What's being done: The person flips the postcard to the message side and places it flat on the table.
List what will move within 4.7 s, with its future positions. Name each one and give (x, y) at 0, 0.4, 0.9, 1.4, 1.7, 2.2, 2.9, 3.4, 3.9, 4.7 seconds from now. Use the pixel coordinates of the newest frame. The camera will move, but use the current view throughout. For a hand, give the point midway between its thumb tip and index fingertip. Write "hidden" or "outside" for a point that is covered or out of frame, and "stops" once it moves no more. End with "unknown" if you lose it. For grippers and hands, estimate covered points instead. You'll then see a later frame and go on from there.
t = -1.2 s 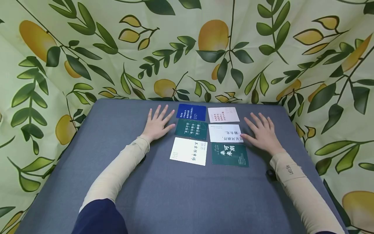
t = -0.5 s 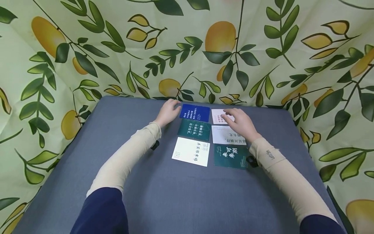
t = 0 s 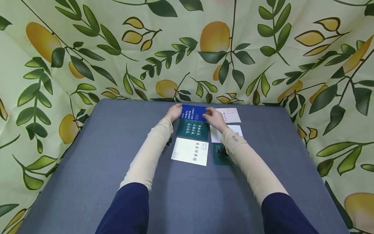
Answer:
blue postcard with white back: (193, 113) (194, 113) (194, 113) (194, 108) (195, 106) (195, 105) (194, 109) (192, 112) stops
left hand: (183, 104) (182, 103) (181, 104) (179, 100) (180, 99) (184, 100) (182, 110) (181, 114) stops
right hand: (207, 111) (207, 112) (209, 113) (212, 108) (212, 106) (212, 107) (209, 113) (207, 116) stops

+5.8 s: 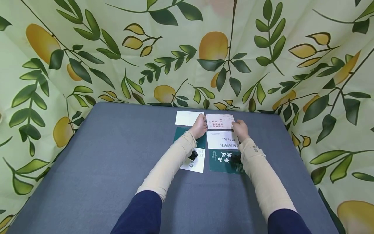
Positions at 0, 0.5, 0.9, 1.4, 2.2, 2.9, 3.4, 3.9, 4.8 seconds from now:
left hand: (206, 118) (206, 118) (207, 117) (206, 116) (211, 112) (209, 118) (214, 128) (213, 131) (218, 129)

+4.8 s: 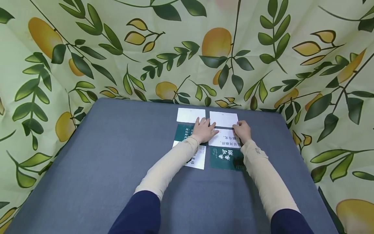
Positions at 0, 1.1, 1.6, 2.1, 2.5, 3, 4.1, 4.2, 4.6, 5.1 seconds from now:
dark green postcard with small white text: (187, 133) (187, 133) (193, 134) (192, 134) (191, 134) (191, 130) (194, 125) (194, 124) stops
left hand: (219, 127) (191, 125) (183, 127) (177, 126) (176, 126) (177, 123) (176, 117) (176, 116) (176, 119) (177, 121)
right hand: (239, 123) (212, 127) (207, 133) (209, 134) (210, 133) (211, 131) stops

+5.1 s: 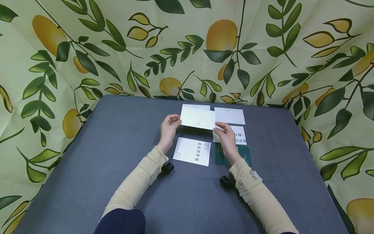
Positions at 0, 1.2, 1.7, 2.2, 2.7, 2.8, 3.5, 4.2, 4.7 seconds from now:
dark green postcard with small white text: (198, 119) (196, 123) (195, 128) (195, 129) stops
pale lavender postcard with dark text: (238, 135) (238, 135) (238, 135) (238, 135) (238, 135) (238, 135) (238, 135) (230, 135) (230, 135)
left hand: (181, 118) (182, 124) (181, 127) (182, 132) (180, 132) (183, 130) (211, 127) (214, 126) (215, 125)
right hand: (217, 126) (214, 125) (212, 130) (211, 131) (210, 131) (210, 129) (233, 125) (250, 130) (251, 131)

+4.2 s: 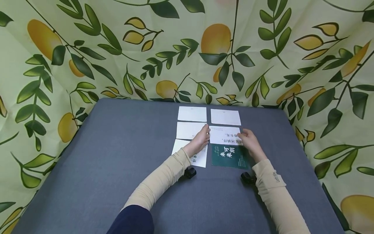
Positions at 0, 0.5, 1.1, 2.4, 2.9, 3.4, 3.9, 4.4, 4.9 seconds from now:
pale lavender postcard with dark text: (225, 135) (225, 135) (225, 135) (225, 129) (225, 126) (226, 126) (227, 126) (228, 133) (228, 134)
left hand: (211, 127) (211, 127) (210, 126) (206, 122) (207, 120) (210, 122) (213, 126) (217, 133) (217, 135)

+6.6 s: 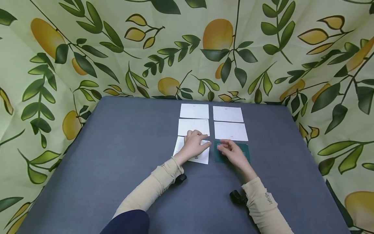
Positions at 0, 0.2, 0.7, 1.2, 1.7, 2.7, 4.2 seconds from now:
white postcard with black calligraphy: (198, 157) (198, 157) (193, 150) (193, 150) (194, 145) (198, 138) (192, 146)
left hand: (211, 139) (200, 141) (187, 147) (183, 146) (178, 140) (181, 136) (179, 145)
right hand: (222, 144) (215, 147) (212, 149) (214, 148) (217, 144) (219, 138) (211, 149)

